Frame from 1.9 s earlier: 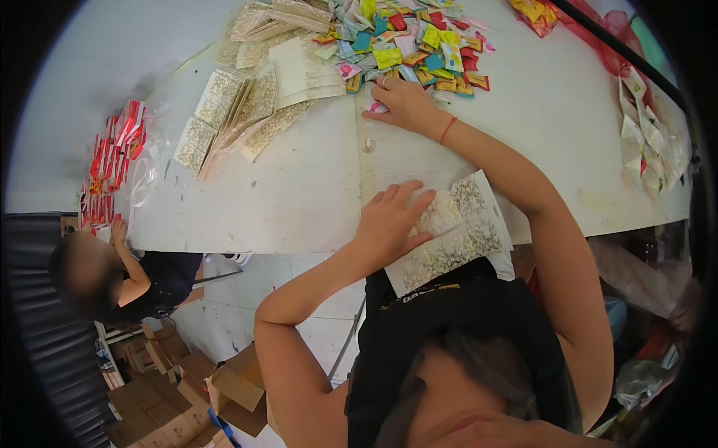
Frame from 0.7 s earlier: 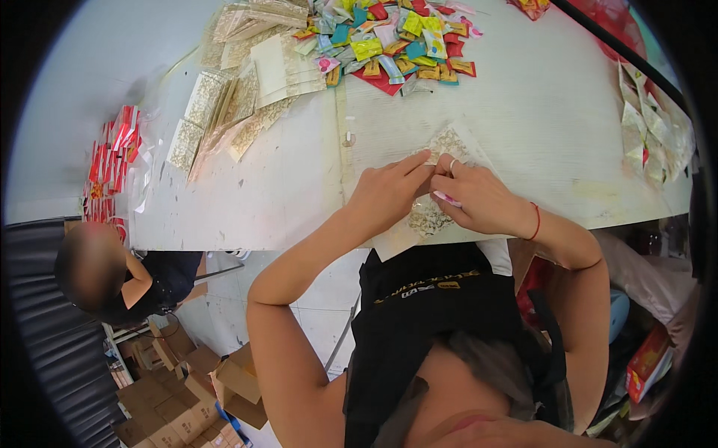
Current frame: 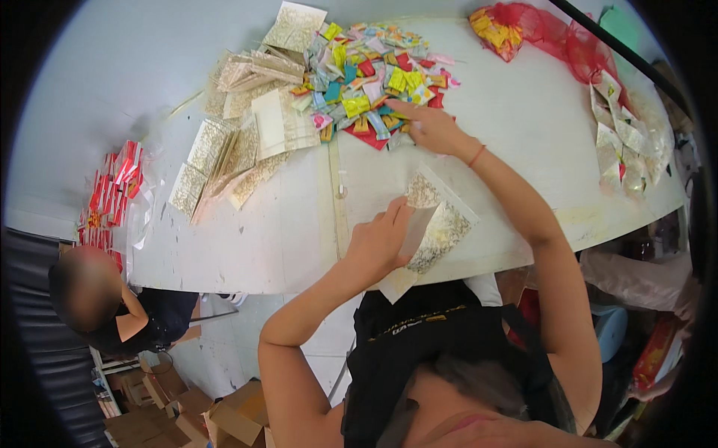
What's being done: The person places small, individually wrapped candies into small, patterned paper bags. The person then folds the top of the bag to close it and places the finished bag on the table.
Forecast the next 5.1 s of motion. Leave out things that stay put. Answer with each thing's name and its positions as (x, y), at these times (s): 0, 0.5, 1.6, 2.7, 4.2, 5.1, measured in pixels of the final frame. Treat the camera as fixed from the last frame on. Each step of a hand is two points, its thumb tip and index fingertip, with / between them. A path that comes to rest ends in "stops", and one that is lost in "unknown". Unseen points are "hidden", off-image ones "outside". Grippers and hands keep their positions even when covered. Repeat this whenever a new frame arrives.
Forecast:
handful of colorful wrapped candies: (470, 191) (484, 127) (478, 144) (447, 108) hidden (461, 139)
white and yellow wrapped candy: hidden (474, 97) (470, 108) (500, 95) stops
red and gold wrapped candy: hidden (481, 136) hidden (546, 116) stops
right hand: (414, 127)/(396, 107) (450, 102)/(446, 98) (476, 111)/(465, 127) (438, 114)/(441, 91) (399, 118)/(403, 111) (444, 182)/(434, 134)

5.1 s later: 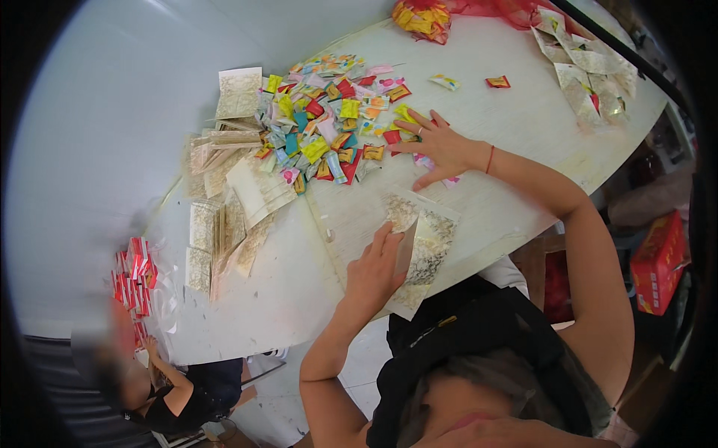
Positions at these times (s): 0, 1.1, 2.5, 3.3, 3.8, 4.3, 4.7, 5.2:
gold patterned paper bag: (418, 244) (414, 246) (415, 242) (417, 240) (424, 239) (426, 235) stops
handful of colorful wrapped candies: (422, 143) (404, 201) (415, 207) (401, 234) (407, 235) (412, 236) (415, 238) (412, 227)
left hand: (400, 274)/(399, 239) (398, 227)/(403, 202) (415, 241)/(406, 218) (408, 249)/(401, 213) (413, 251)/(410, 207) (417, 255)/(409, 211) (418, 254)/(410, 210) (418, 243)/(408, 206)
right hand: (421, 191)/(394, 149) (390, 179)/(408, 180) (407, 203)/(408, 193) (401, 228)/(396, 214) (413, 243)/(411, 232) (417, 242)/(421, 217) (423, 275)/(417, 233) (424, 260)/(416, 221)

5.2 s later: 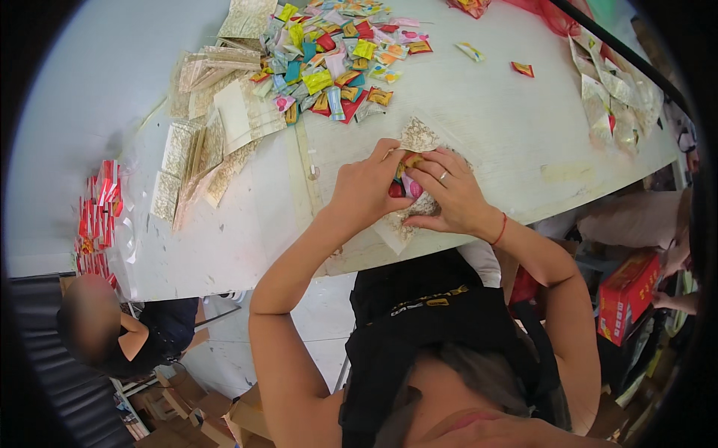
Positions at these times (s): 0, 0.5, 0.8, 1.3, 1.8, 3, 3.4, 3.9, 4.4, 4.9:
gold patterned paper bag: (418, 187) (464, 148) (547, 103) stops
gold patterned paper bag: hidden (166, 172) (170, 171) (368, 203) (371, 213) (400, 218) (397, 214) (403, 225) (406, 231) (407, 232)
handful of colorful wrapped candies: (407, 179) (473, 140) (553, 101) stops
handful of colorful wrapped candies: hidden hidden hidden hidden hidden hidden (309, 94) (347, 150) (356, 119) (365, 90)
left hand: (408, 199)/(405, 158) (278, 144)/(261, 126) (199, 195)/(197, 186) (402, 253)/(403, 239) (377, 218)/(367, 218) (382, 234)/(398, 188) (385, 238)/(407, 193) (389, 246)/(411, 203) (387, 254)/(410, 208) (389, 253)/(409, 210)
right hand: (410, 219)/(413, 174) (475, 169)/(493, 123) (547, 111)/(567, 94) (403, 205)/(392, 199) (408, 231)/(388, 215) (361, 146)/(357, 129) (319, 117)/(296, 101) (356, 154)/(340, 144) (335, 180)/(321, 172) (362, 99)/(361, 89)

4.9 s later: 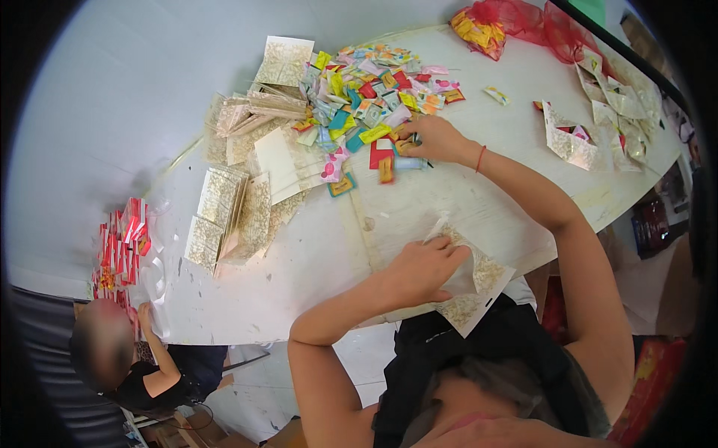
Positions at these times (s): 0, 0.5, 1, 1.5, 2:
handful of colorful wrapped candies: (408, 141) (444, 137) (476, 157) (460, 125) (458, 122)
right hand: (407, 150)/(404, 139) (439, 145)/(440, 133) (469, 156)/(467, 148) (445, 99)/(446, 111) (453, 131)/(452, 119)

